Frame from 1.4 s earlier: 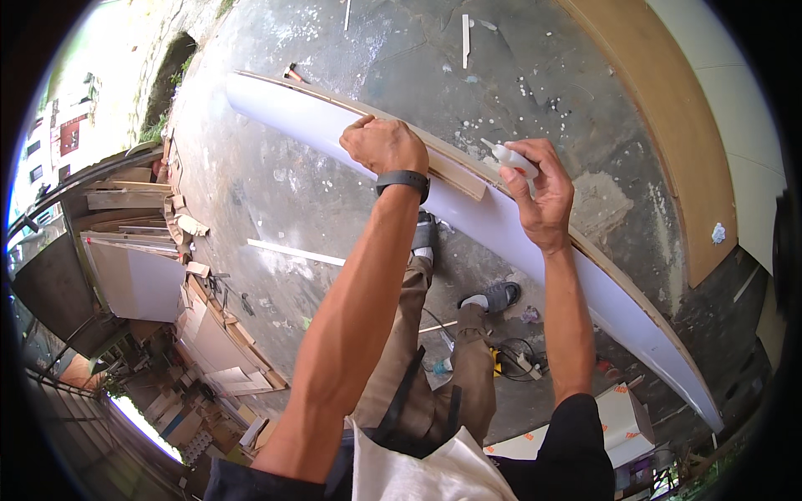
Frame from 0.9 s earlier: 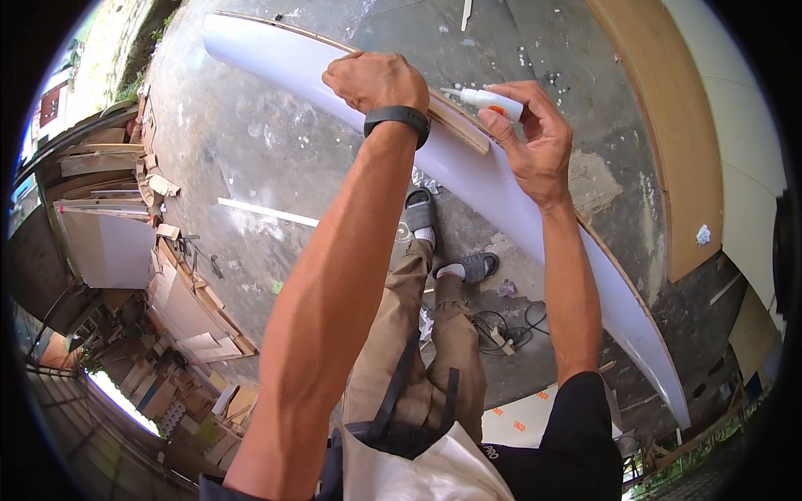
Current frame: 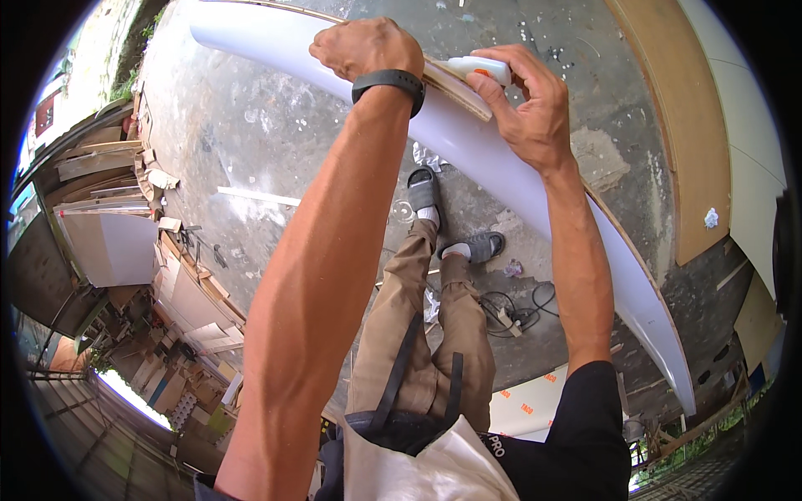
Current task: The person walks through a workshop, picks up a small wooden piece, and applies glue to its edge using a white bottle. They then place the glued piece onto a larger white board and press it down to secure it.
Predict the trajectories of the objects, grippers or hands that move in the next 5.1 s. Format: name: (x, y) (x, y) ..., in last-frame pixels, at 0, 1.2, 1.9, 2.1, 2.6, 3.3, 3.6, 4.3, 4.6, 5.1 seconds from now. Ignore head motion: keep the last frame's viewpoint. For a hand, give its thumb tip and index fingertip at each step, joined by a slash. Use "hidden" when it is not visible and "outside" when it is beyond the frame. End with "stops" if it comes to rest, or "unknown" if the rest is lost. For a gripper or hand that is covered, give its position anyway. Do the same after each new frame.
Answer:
small white glue bottle: (482, 69) hidden (481, 72) (481, 72) (481, 73) (510, 49) (509, 45) (481, 51) stops
left hand: (381, 28)/(357, 42) (375, 23)/(348, 39) (360, 27)/(373, 37) (358, 26)/(371, 37) (358, 26)/(372, 37) (374, 25)/(352, 36) stops

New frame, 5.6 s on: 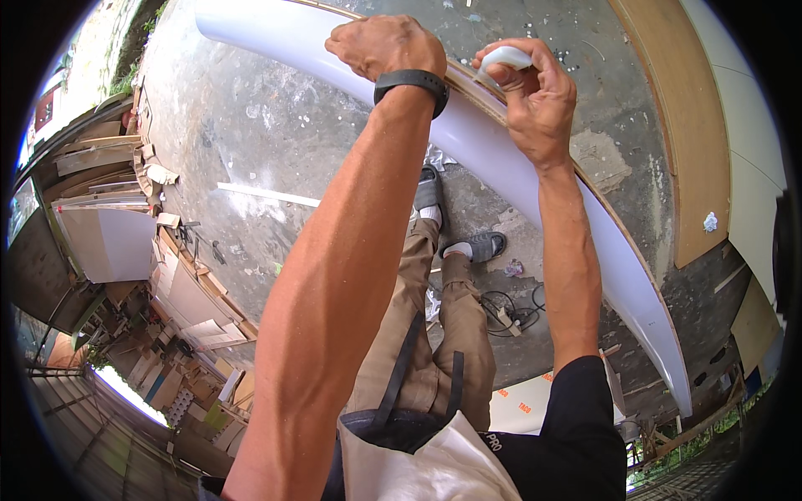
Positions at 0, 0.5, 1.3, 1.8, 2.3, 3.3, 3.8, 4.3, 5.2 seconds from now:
small white glue bottle: (505, 59) (502, 60) (606, 111) (610, 124) (628, 159) (584, 97) (521, 75) (517, 77) (587, 84)
left hand: (383, 24)/(366, 33) (381, 24)/(365, 34) (367, 31)/(372, 36) (370, 29)/(371, 37) (382, 33)/(370, 34) stops
right hand: (489, 57)/(490, 54) (487, 58)/(489, 54) (622, 114)/(612, 94) (623, 126)/(611, 102) (638, 149)/(619, 112) (585, 96)/(594, 83) (500, 72)/(515, 64) (496, 72)/(510, 66) (589, 86)/(591, 82)

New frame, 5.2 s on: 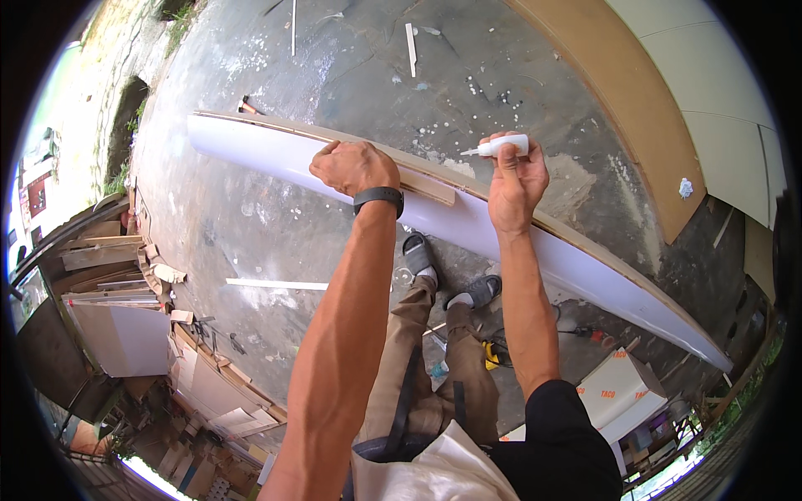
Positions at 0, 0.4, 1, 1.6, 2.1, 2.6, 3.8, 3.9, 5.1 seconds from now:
small white glue bottle: (505, 147) (491, 165) (437, 161) (433, 158) (435, 160) (431, 156) (584, 293) (587, 303) (489, 493)
small flat wooden piece: (412, 183) (412, 183) (417, 178) (413, 177) (416, 179) (413, 175) (410, 182) (414, 180) (401, 277)
left hand: (343, 146)/(338, 149) (343, 146)/(341, 150) (344, 145)/(342, 148) (344, 146)/(341, 148) (346, 144)/(343, 147) (345, 145)/(339, 147) (347, 144)/(342, 144) (344, 145)/(341, 144) (432, 235)/(448, 226)
right hand: (505, 150)/(509, 142) (479, 168)/(489, 158) (433, 170)/(431, 158) (431, 168)/(427, 157) (428, 167)/(427, 156) (429, 163)/(432, 152) (602, 287)/(598, 277) (600, 305)/(597, 297) (486, 497)/(493, 493)

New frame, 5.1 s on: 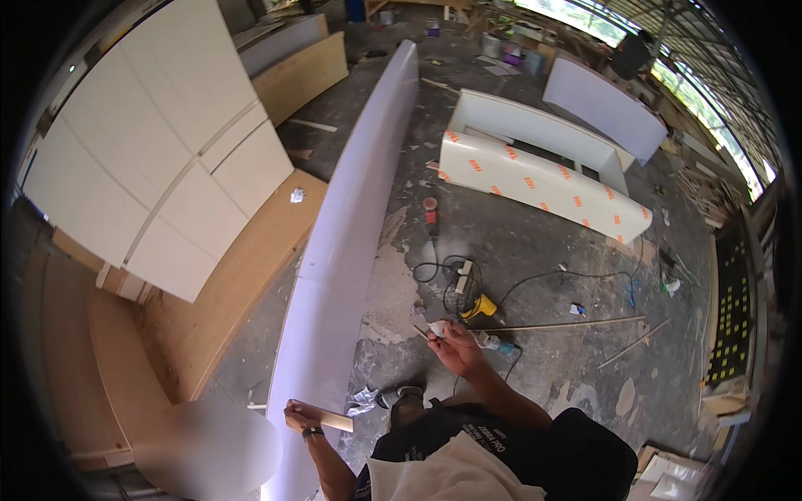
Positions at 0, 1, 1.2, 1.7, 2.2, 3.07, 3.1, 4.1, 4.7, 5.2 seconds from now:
small white glue bottle: (440, 329) (638, 390) (655, 366) (707, 293) (706, 255) (686, 175) (686, 171) (644, 116) (599, 60) (561, 34)
left hand: (290, 404)/(293, 396) (638, 394)/(640, 386) (659, 369)/(659, 364) (709, 300)/(708, 296) (707, 261)/(706, 259) (688, 176)/(685, 174) (688, 173)/(685, 172) (645, 115)/(642, 116) (600, 60)/(598, 60) (562, 34)/(560, 34)
right hand: (452, 327)/(444, 323) (636, 398)/(638, 391) (652, 373)/(653, 366) (637, 413)/(635, 414) (641, 385)/(639, 388) (691, 267)/(690, 267) (693, 264)/(692, 264) (649, 130)/(648, 132) (615, 111)/(615, 113) (577, 70)/(577, 72)

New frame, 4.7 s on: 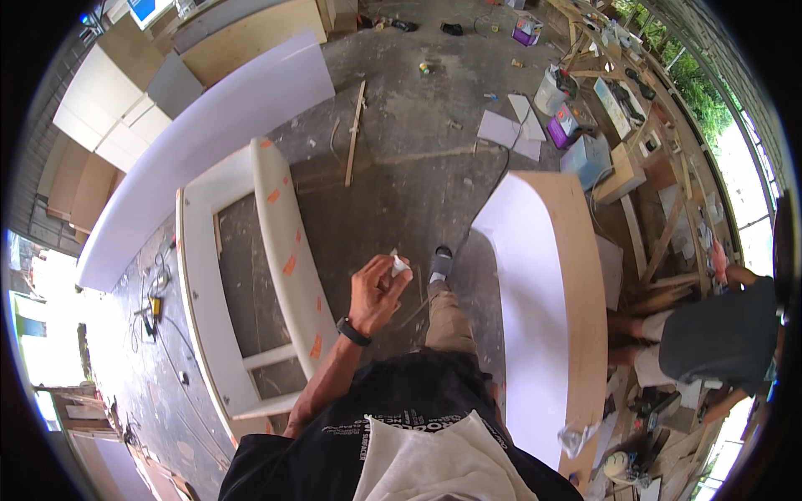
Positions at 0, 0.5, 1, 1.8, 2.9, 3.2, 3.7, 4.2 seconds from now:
small white glue bottle: (399, 267) (485, 91) (509, 39) (624, 87) (628, 103) stops
red utility knife: hidden hidden hidden (660, 125) (641, 104) stops
left hand: (408, 272)/(404, 266) (490, 93)/(488, 91) (513, 41)/(511, 43) (628, 88)/(623, 90) (632, 103)/(628, 107) stops
right hand: (479, 377)/(477, 379) (523, 223)/(520, 228) (541, 143)/(541, 146) (659, 129)/(663, 129) (639, 111)/(640, 114) stops

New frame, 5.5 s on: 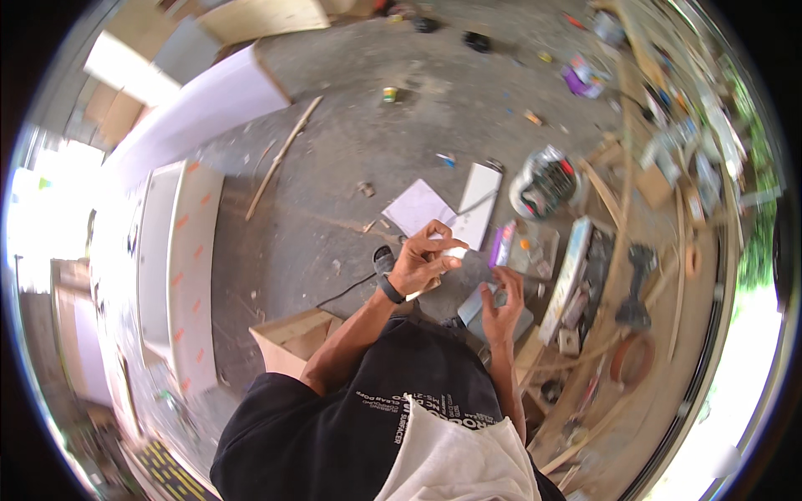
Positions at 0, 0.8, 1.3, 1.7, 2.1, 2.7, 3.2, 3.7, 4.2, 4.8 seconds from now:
small white glue bottle: (451, 250) (260, 148) (249, 67) (206, 65) (171, 81) (147, 98) (117, 129) (112, 148) (102, 171) (108, 193)
small flat wooden piece: (421, 288) (238, 194) (221, 183) (199, 182) (174, 159) (146, 154) (120, 157) (100, 184) (91, 207) (98, 220)
left hand: (458, 263)/(461, 247) (229, 165)/(233, 163) (188, 202)/(200, 192) (173, 204)/(180, 193) (155, 171)/(165, 164) (134, 165)/(143, 159) (114, 163)/(118, 161) (98, 186)/(100, 186) (89, 208)/(90, 209) (97, 218)/(99, 220)
right hand: (486, 286)/(498, 270) (257, 158)/(259, 154) (245, 73)/(249, 72) (204, 68)/(205, 66) (171, 84)/(171, 82) (147, 100)/(148, 99) (117, 131)/(118, 129) (111, 151)/(112, 149) (102, 173)/(102, 171) (108, 194)/(109, 192)

